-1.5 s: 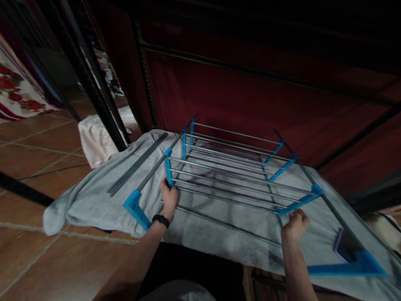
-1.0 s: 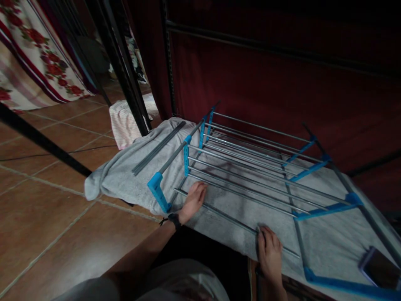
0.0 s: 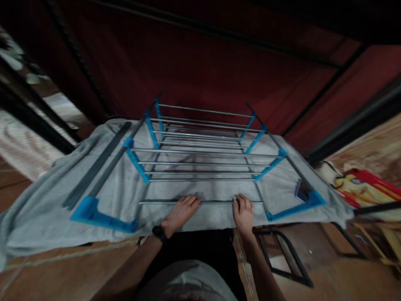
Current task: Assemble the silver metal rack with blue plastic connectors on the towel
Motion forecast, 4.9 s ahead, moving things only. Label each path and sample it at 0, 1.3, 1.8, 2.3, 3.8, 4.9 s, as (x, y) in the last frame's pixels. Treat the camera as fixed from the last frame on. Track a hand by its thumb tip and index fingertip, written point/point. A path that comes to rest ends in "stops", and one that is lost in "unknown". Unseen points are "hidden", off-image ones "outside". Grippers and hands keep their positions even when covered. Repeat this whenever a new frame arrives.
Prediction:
silver metal rack with blue connectors: (202, 155) hidden hidden (218, 156) (202, 162) (202, 162)
silver metal rod: (204, 201) (205, 208) (207, 211) (207, 213) (202, 214) (211, 213)
left hand: (196, 206)/(201, 202) (199, 213)/(203, 208) (199, 217)/(203, 211) (199, 219)/(202, 213) (201, 220)/(204, 216) (194, 221)/(198, 212)

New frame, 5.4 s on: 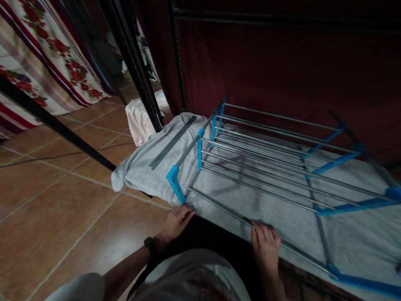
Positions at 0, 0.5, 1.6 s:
left hand: (192, 214)/(192, 215) (183, 204)/(180, 204) (180, 197)/(183, 192)

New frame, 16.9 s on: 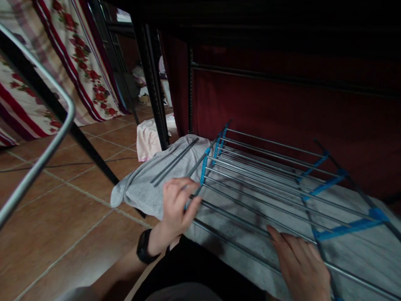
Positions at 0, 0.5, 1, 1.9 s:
left hand: (200, 195)/(200, 184) (186, 169)/(190, 186) (181, 164)/(189, 180) (184, 168)/(192, 185)

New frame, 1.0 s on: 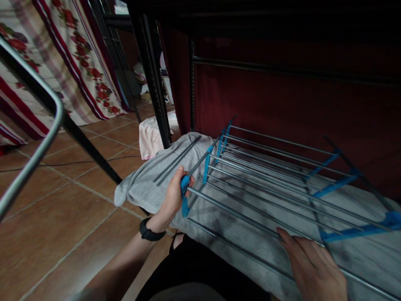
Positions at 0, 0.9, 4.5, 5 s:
silver metal rack with blue connectors: (262, 191) (262, 191) (260, 187) (259, 180)
silver metal rod: (273, 233) (274, 235) (265, 224) (265, 224)
silver metal rod: (177, 159) (177, 159) (174, 144) hidden
left hand: (183, 164)/(192, 181) (187, 169)/(195, 186) (168, 191)/(162, 199) unknown

